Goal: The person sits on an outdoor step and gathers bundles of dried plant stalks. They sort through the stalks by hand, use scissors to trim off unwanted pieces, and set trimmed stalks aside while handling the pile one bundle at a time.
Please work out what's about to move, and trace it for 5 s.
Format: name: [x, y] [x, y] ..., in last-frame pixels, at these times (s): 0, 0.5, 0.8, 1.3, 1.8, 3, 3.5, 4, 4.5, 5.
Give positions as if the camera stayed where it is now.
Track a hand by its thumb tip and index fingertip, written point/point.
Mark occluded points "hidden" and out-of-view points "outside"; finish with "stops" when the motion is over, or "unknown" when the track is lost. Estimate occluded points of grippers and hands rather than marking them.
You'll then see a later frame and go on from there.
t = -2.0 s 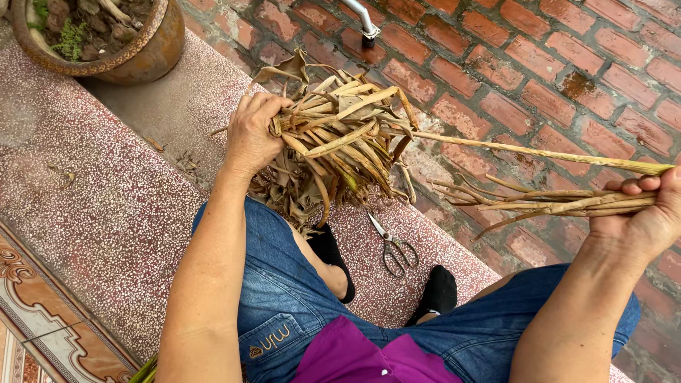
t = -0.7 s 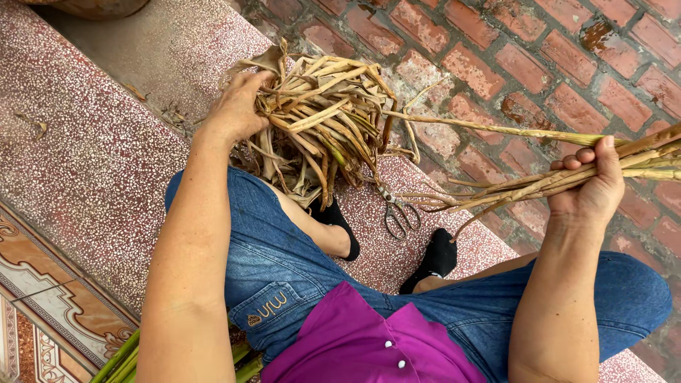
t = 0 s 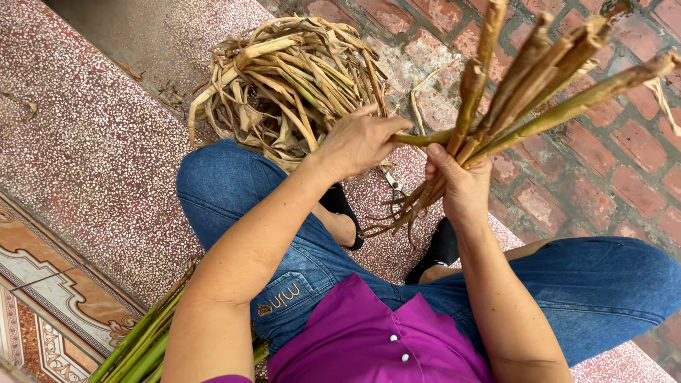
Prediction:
metal scissors: [396, 191] [396, 191] [396, 191] [398, 194] [452, 177] [325, 140] [324, 145] [322, 144] [340, 152] [351, 170]
bundle of yellow-green dried stalks: [490, 133] [379, 103] [210, 75] [131, 141] [123, 152] [102, 282] [92, 267] [110, 271] [35, 255] [108, 19]
left hand: [399, 145]/[413, 127] [402, 143]/[390, 115] [266, 116]/[250, 120] [134, 181]/[148, 169] [139, 190]/[154, 181] [113, 322]/[128, 308] [91, 298]/[110, 288] [118, 306]/[135, 295] [7, 245]/[31, 260] outside
right hand: [433, 146]/[435, 143] [351, 153]/[354, 143] [390, 148]/[387, 147] [405, 205]/[414, 191] [447, 186]/[446, 166] [328, 148]/[331, 150] [327, 156]/[320, 144] [318, 154]/[324, 149] [327, 158]/[331, 147] [330, 173]/[339, 151]

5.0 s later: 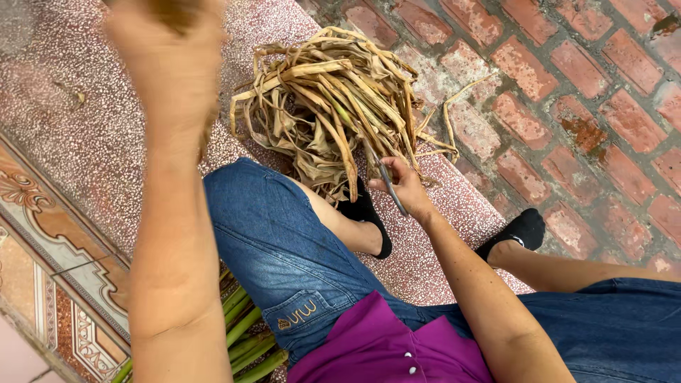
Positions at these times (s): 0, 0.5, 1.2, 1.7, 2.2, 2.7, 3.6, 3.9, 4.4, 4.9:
metal scissors: [386, 180] [354, 122] [393, 144] [434, 129] [447, 155] [357, 118] [466, 109] [518, 121] [477, 72] [441, 148]
bundle of yellow-green dried stalks: [176, 16] [331, 65] [339, 75] [350, 92] [329, 61] [315, 49] [323, 95] [332, 91] [336, 77] [342, 79]
left hand: outside [337, 97]/[327, 93] [348, 99]/[353, 83] [360, 124]/[351, 105] [355, 80]/[353, 76] [348, 80]/[349, 74] [314, 121]/[310, 90] [304, 113]/[307, 101] [355, 103]/[355, 89] [357, 105]/[353, 96]
right hand: [363, 180]/[373, 158] [354, 138]/[368, 110] [380, 139]/[395, 119] [420, 144]/[432, 122] [427, 144]/[438, 124] [345, 128]/[359, 88] [452, 87]/[467, 86] [496, 106]/[514, 105] [449, 59]/[472, 46] [414, 139]/[432, 115]

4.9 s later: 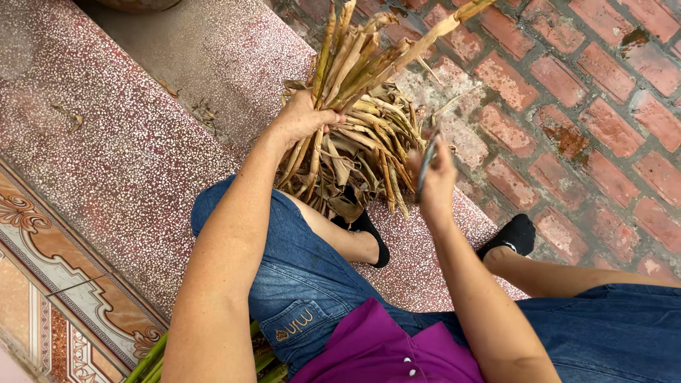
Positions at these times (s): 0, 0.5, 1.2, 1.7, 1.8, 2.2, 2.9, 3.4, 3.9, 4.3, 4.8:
metal scissors: [429, 157] [359, 169] [337, 164] [344, 184] [347, 170] [387, 179] [414, 185] [469, 204] [484, 203] [498, 201] [350, 224]
bundle of yellow-green dried stalks: [332, 96] [284, 74] [260, 72] [207, 61] [204, 62] [188, 63] [310, 113] [425, 244] [322, 167] [357, 170] [300, 178]
pile of dried leafy stalks: [362, 144] [362, 144] [362, 144] [362, 144] [362, 144] [362, 144] [378, 150] [428, 159] [499, 168] [471, 135] [415, 173]
left hand: [348, 120]/[344, 112] [319, 94]/[318, 80] [283, 75]/[286, 68] [221, 37]/[223, 27] [226, 42]/[229, 34] [210, 33]/[214, 22] [325, 136]/[308, 122] [422, 257]/[423, 238] [352, 164]/[348, 162] [375, 156]/[378, 148] [335, 145]/[338, 137]
right hand: [403, 150]/[419, 127] [353, 194]/[368, 159] [339, 184]/[343, 147] [344, 194]/[347, 163] [340, 190]/[354, 161] [371, 181]/[385, 160] [397, 168]/[396, 179] [480, 172]/[441, 160] [533, 168]/[510, 133] [460, 209]/[471, 160] [367, 248]/[358, 206]

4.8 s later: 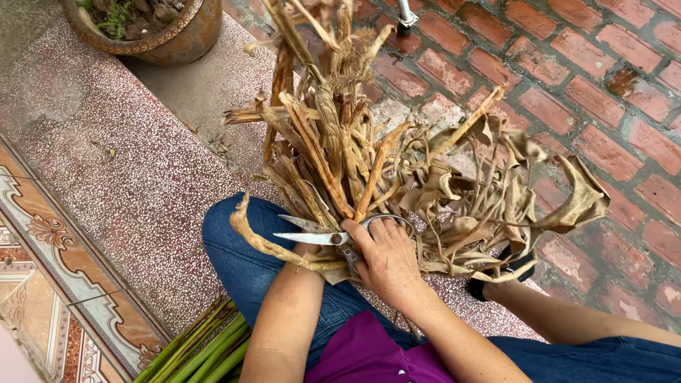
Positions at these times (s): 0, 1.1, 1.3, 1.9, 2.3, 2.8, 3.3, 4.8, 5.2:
metal scissors: [340, 236] [404, 232] [430, 204] [446, 198] [462, 194] [456, 204] [446, 203] [460, 205] [451, 209]
bundle of yellow-green dried stalks: [298, 197] [301, 155] [306, 156] [314, 157] [314, 152] [165, 183] [367, 171] [282, 168] [390, 179]
pile of dried leafy stalks: [378, 176] [373, 148] [378, 155] [388, 166] [406, 171] [399, 178] [414, 170] [411, 174] [422, 170]
left hand: [328, 167]/[333, 161] [334, 158]/[337, 159] [336, 159]/[338, 162] [343, 160]/[342, 165] [341, 162]/[332, 147] [183, 162]/[164, 153] [395, 185]/[386, 181] [293, 167]/[293, 152] [413, 188]/[404, 181]
right hand: [358, 260]/[347, 219] [379, 234]/[393, 200] [397, 225]/[418, 180] [417, 218]/[429, 182] [435, 209]/[441, 180] [434, 212]/[442, 184] [417, 219]/[433, 185] [431, 221]/[440, 192] [422, 223]/[435, 188]

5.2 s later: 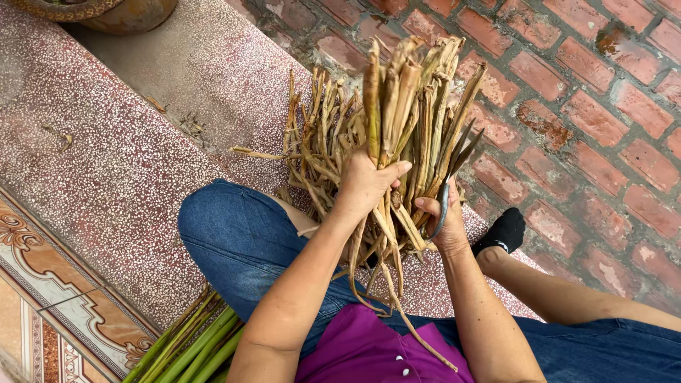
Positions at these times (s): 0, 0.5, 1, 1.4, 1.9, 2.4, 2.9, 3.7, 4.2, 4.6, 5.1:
metal scissors: [448, 183] [445, 184] [482, 177] [476, 177] [480, 177] [492, 174] [502, 170] [483, 154] [503, 153] [501, 154] [526, 154]
bundle of yellow-green dried stalks: [383, 154] [305, 135] [314, 150] [362, 150] [369, 152] [353, 157] [345, 154] [359, 166] [355, 166] [354, 167] [356, 172]
pile of dried leafy stalks: [420, 144] [405, 164] [413, 159] [420, 161] [429, 157] [461, 151] [441, 171] stops
left hand: [409, 163]/[399, 156] [331, 131]/[323, 121] [332, 136]/[333, 137] [386, 145]/[386, 143] [399, 151]/[396, 149] [373, 158]/[375, 149] [366, 156]/[364, 146] [381, 175]/[384, 167] [377, 173]/[377, 165] [374, 173]/[374, 164] [380, 181]/[380, 163]
right hand: [418, 200]/[430, 162] [418, 197]/[429, 163] [458, 191]/[441, 172] [452, 192]/[436, 170] [455, 190]/[438, 165] [468, 187]/[453, 166] [478, 166]/[490, 162] [442, 167]/[461, 156] [458, 164]/[477, 151] [457, 161]/[475, 150] [478, 156]/[500, 147]

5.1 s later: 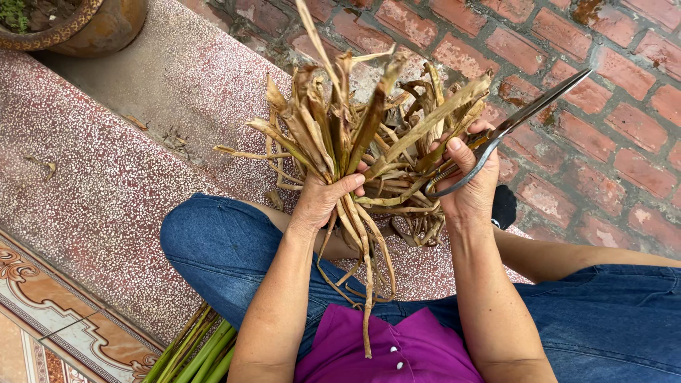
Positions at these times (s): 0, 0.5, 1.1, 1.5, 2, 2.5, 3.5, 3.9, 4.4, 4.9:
metal scissors: [498, 134] [487, 137] [416, 156] [384, 169] [367, 180] [394, 161] [378, 189] [385, 189] [361, 195] [361, 190]
bundle of yellow-green dried stalks: [335, 170] [331, 166] [324, 156] [325, 158] [337, 172] [331, 167] [255, 141] [217, 151] [209, 160] [210, 162]
left hand: [360, 177]/[359, 158] [354, 180]/[353, 168] [353, 155]/[352, 151] [350, 164]/[349, 149] [361, 186]/[365, 170] [354, 175]/[352, 167] [275, 134]/[270, 126] [238, 145]/[234, 135] [223, 168]/[225, 161] [230, 171]/[230, 162]
right hand: [451, 142]/[473, 130] [436, 152]/[465, 138] [394, 173]/[403, 158] [374, 187]/[381, 173] [360, 182]/[367, 172] [372, 173]/[386, 165] [372, 205]/[384, 193] [375, 206]/[380, 192] [352, 212]/[343, 199] [353, 204]/[354, 192]

